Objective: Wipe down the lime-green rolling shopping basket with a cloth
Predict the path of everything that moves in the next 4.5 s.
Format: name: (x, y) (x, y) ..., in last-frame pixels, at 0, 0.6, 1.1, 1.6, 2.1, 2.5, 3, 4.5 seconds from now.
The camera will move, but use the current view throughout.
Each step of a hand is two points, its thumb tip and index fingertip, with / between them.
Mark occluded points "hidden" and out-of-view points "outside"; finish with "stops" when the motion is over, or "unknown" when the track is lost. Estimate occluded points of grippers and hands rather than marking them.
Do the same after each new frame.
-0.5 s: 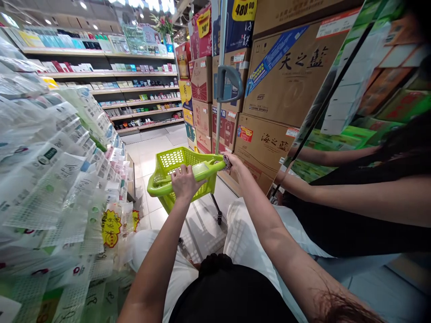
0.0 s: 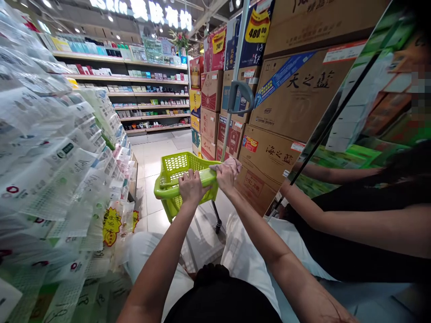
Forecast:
pale purple cloth: (228, 166) (227, 167) (225, 167) (218, 160) (214, 171) (221, 168) (204, 171) (223, 166)
left hand: (212, 183)/(197, 174) (195, 190)/(184, 185) (193, 189)/(188, 186) (191, 190)/(189, 186) (193, 190)/(191, 187) (193, 188)/(193, 186) (194, 187)/(192, 187) (192, 195)/(191, 195)
right hand: (219, 167)/(216, 169) (222, 166)/(219, 166) (217, 167)/(216, 166) (229, 152)/(225, 150) (209, 165)/(210, 166) (198, 169)/(201, 170) (195, 170)/(199, 173) (220, 163)/(218, 164)

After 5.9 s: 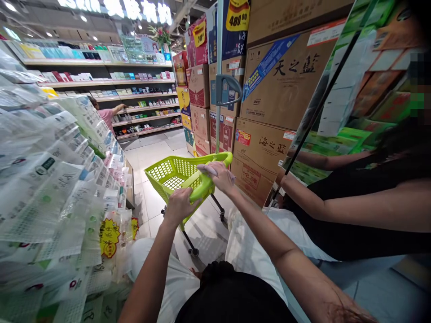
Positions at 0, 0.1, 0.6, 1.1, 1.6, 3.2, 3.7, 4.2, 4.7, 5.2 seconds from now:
pale purple cloth: (211, 170) (211, 161) (203, 178) (202, 176) (202, 177) hidden (222, 173) (227, 172) (232, 171) (226, 165)
left hand: (195, 198)/(193, 198) (196, 201)/(192, 196) (186, 201)/(168, 182) (184, 199)/(178, 178) (192, 192)/(187, 181) (204, 189)/(200, 183) (208, 188)/(205, 181) (208, 189)/(205, 182) (211, 190)/(207, 183) (214, 187)/(209, 180)
right hand: (208, 172)/(203, 169) (212, 164)/(208, 163) (196, 183)/(194, 186) (197, 178)/(197, 179) (197, 181)/(202, 185) unknown

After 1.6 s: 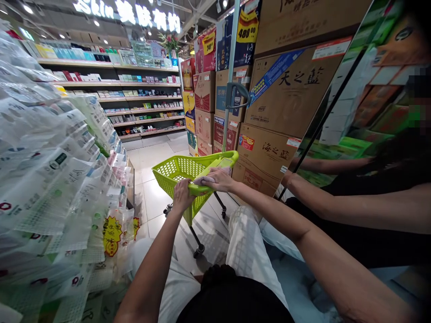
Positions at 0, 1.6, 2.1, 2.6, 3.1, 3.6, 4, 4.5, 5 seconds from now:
lime-green rolling shopping basket: (189, 182) (190, 181) (189, 181) (188, 182) (187, 183) (187, 184) (180, 190) (178, 191) (176, 191)
pale purple cloth: (207, 179) hidden (227, 176) (232, 175) (237, 173) (231, 168) stops
left hand: (196, 193)/(192, 182) (208, 190)/(205, 184) (212, 189)/(209, 183) (212, 190)/(209, 183) (215, 192)/(212, 184) (218, 189)/(213, 181) (198, 189)/(195, 189) (198, 189)/(194, 194) (199, 189)/(196, 194)

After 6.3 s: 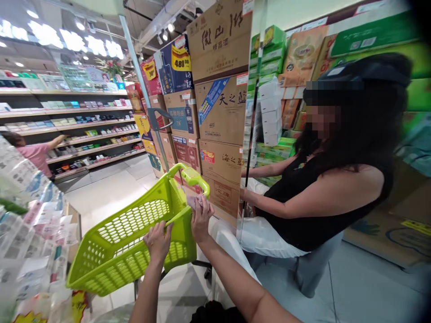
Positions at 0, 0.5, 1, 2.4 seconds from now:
lime-green rolling shopping basket: (140, 235) (149, 232) (149, 231) (144, 224)
pale purple cloth: (195, 203) (200, 203) (196, 207) (184, 202)
right hand: (196, 211)/(194, 200) (201, 214)/(198, 202) (199, 215)/(194, 204) (187, 210)/(186, 204)

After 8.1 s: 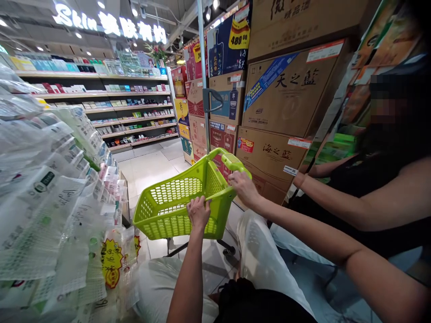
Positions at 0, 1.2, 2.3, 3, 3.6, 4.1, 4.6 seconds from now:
lime-green rolling shopping basket: (189, 200) (193, 199) (180, 197) (181, 199) (185, 197) stops
pale purple cloth: (232, 178) (236, 173) (220, 181) (224, 197) (224, 204) (224, 209) (223, 210)
left hand: (208, 200)/(207, 203) (203, 204)/(196, 212) (193, 199)/(190, 202) (195, 197)/(195, 204) (199, 198)/(198, 205) stops
right hand: (233, 184)/(228, 183) (237, 186)/(226, 179) (220, 192)/(220, 181) (220, 198)/(224, 186) (223, 202)/(226, 194) (222, 201)/(224, 195) (221, 207)/(223, 199)

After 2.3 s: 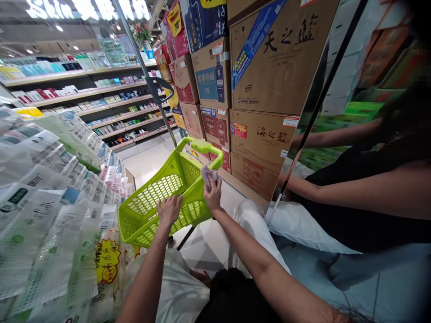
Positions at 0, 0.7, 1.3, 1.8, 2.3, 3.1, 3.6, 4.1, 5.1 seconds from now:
lime-green rolling shopping basket: (167, 197) (169, 199) (174, 195) (175, 197) (177, 197) (178, 196) (177, 199) stops
pale purple cloth: (209, 176) (215, 191) (217, 197) (216, 203) (215, 204) (217, 198) (215, 187) (210, 188) (209, 185)
left hand: (181, 198)/(181, 200) (184, 195)/(185, 202) (187, 196)/(188, 202) (189, 196)/(190, 202) (189, 197)/(190, 203) (192, 197)/(194, 201) (181, 205)/(184, 212) (183, 203)/(184, 196) (184, 204)/(185, 199)
right hand: (209, 188)/(208, 176) (211, 193)/(215, 181) (216, 196)/(219, 188) (213, 197)/(216, 189) (213, 201)/(216, 193) (215, 206)/(217, 197) (216, 197)/(213, 186) (212, 197)/(208, 186) (211, 192)/(209, 183)

